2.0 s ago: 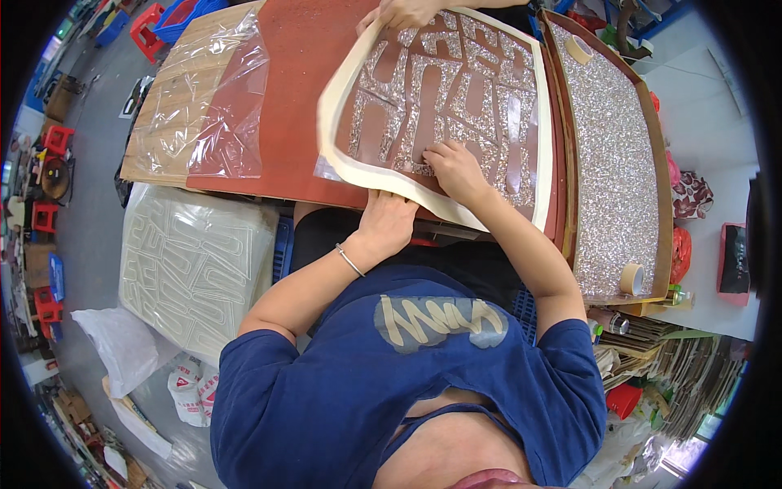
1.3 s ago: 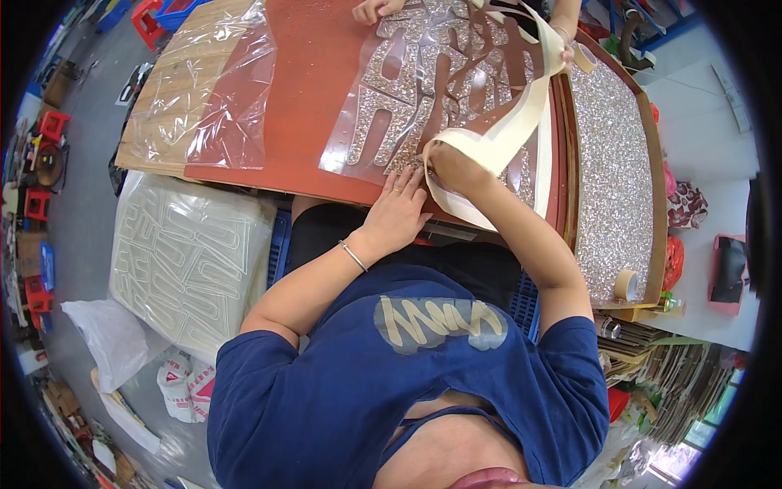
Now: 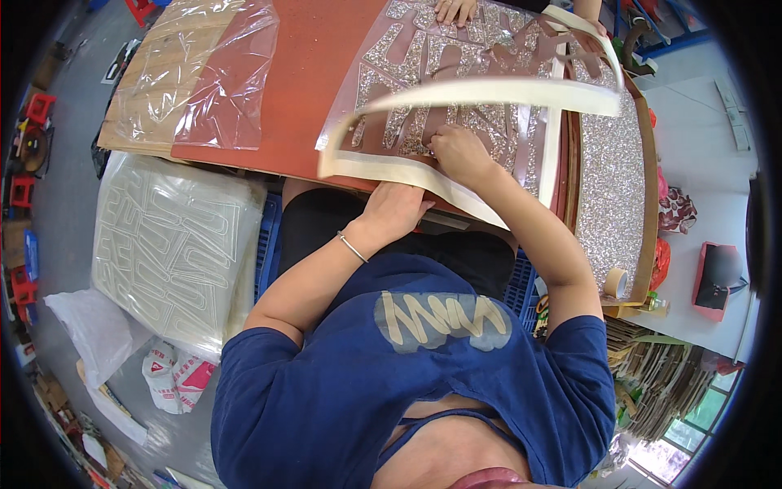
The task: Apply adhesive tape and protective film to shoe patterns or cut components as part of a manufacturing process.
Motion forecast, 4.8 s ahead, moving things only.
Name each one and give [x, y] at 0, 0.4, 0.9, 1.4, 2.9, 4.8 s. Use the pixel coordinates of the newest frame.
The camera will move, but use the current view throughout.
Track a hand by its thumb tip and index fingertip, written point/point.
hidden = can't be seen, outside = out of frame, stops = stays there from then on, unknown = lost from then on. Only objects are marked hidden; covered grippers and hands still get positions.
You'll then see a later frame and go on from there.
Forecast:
tape-edged rhinestone cutout sheet: [477, 104] [452, 94] [442, 87] [454, 94] [459, 91] hidden
left hand: [428, 204]/[428, 179] [429, 203]/[429, 178] [430, 202]/[427, 174] [439, 190]/[432, 168] [484, 194]/[490, 166] [497, 212]/[510, 186]
right hand: [435, 151]/[439, 151] [436, 152]/[438, 151] [433, 148]/[436, 145] [455, 218]/[463, 181] [502, 189]/[506, 187] unknown

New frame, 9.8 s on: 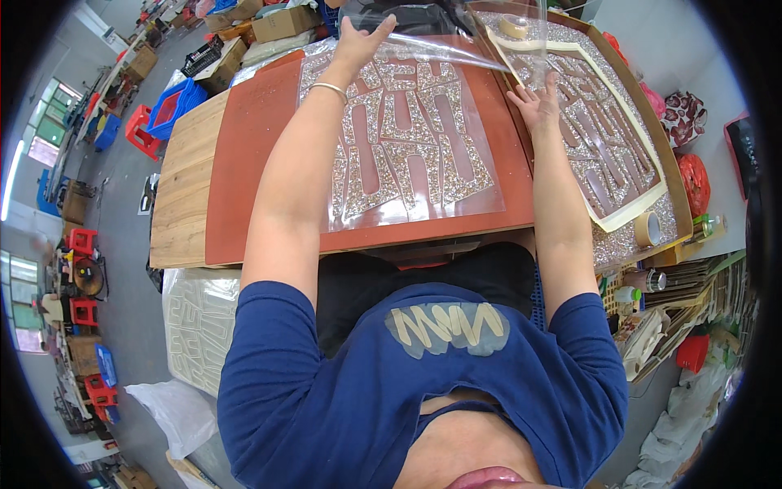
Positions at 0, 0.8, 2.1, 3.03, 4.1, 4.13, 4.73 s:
clear protective film: [446, 37] [393, 90] [394, 135] [379, 135] [397, 144] [398, 144] [390, 138]
left hand: [393, 27]/[350, 20] [319, 152]/[323, 159] [320, 213]/[328, 216] [303, 202]/[307, 197] [304, 223]/[303, 230] [305, 222]/[303, 230] [303, 233]/[303, 217]
right hand: [553, 74]/[544, 83] [526, 160]/[515, 162] [546, 222]/[532, 223] [541, 197]/[518, 202] [500, 208]/[504, 215] [500, 208]/[504, 215] [513, 210]/[525, 198]

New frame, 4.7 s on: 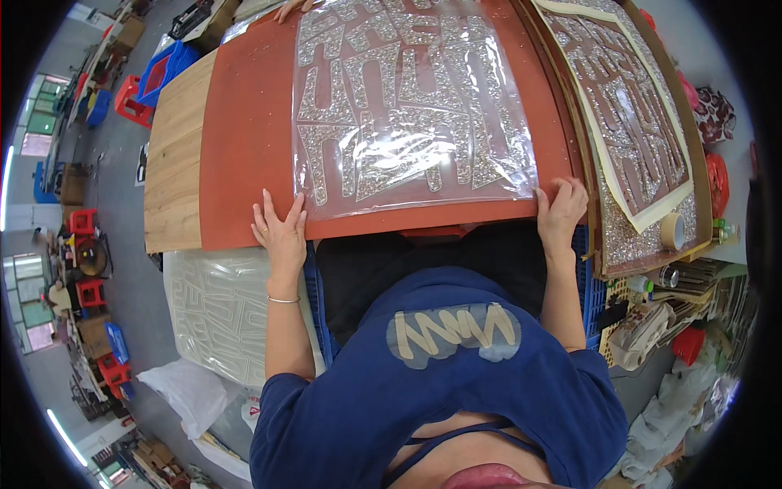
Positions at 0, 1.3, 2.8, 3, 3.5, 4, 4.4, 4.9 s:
clear sheet with shoe pattern outlines: [222, 315] [222, 315] [222, 315] [222, 315] [226, 315] [223, 314] [173, 353] [252, 209]
left hand: [302, 215]/[301, 196] [357, 84]/[316, 74] [315, 281]/[276, 273] [301, 275]/[266, 273] [270, 281]/[270, 287] [200, 353]/[226, 349] [108, 295]/[107, 277] [433, 131]/[424, 134]
right hand: [542, 190]/[556, 179] [497, 40]/[501, 24] [361, 236]/[327, 222] [366, 228]/[336, 214] [368, 213]/[361, 207] [368, 220]/[363, 215] [360, 215]/[355, 212] [464, 109]/[438, 121]

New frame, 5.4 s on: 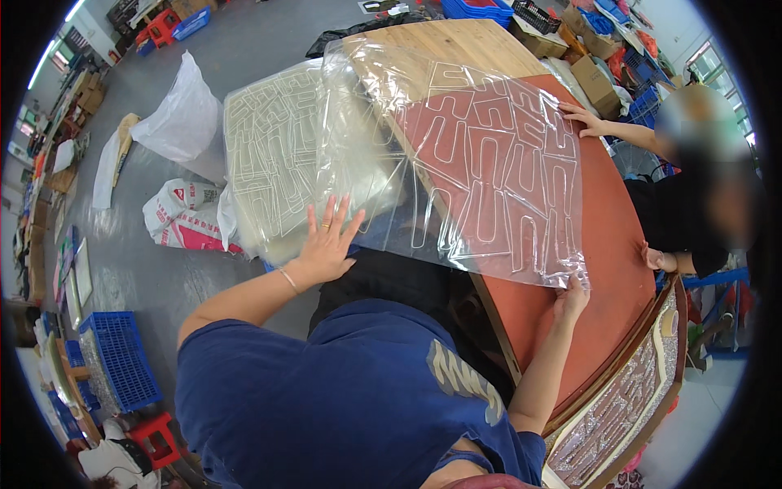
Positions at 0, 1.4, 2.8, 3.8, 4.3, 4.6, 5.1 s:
clear sheet with shoe pattern outlines: [470, 171] [517, 243] [571, 238] [569, 237] [568, 237] [567, 236] [565, 243]
left hand: [346, 253]/[363, 214] [420, 269]/[423, 269] [518, 193]/[513, 169] [516, 192]/[509, 171] [515, 192]/[508, 169] [515, 192]/[509, 166] [536, 236]/[543, 205]
right hand: [574, 273]/[577, 265] [566, 367]/[573, 360] [553, 355]/[560, 348] [551, 353]/[557, 348] [551, 353]/[557, 348] [552, 352]/[557, 347] [552, 357]/[556, 354]

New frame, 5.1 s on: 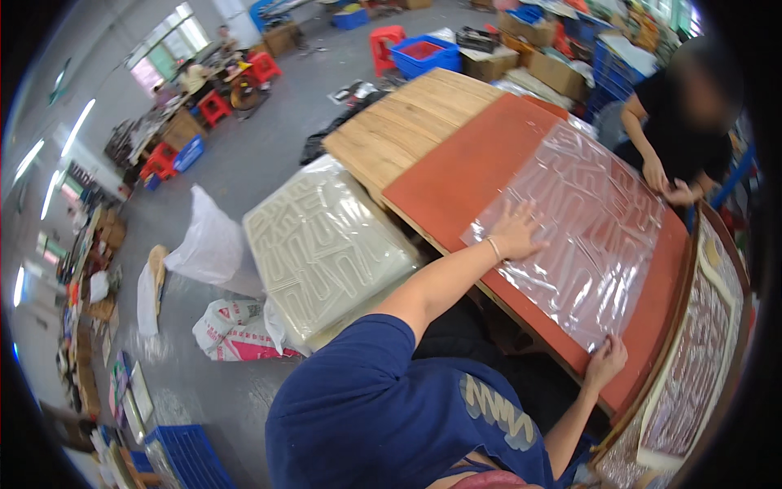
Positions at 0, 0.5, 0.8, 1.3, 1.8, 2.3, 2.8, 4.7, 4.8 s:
right hand: [609, 341]/[611, 336] [605, 339]/[608, 332] [604, 339]/[608, 332] [606, 342]/[610, 331] [600, 333]/[602, 329] [601, 336]/[604, 330] [602, 337]/[606, 332] [587, 202]/[591, 186] [586, 204]/[590, 188]

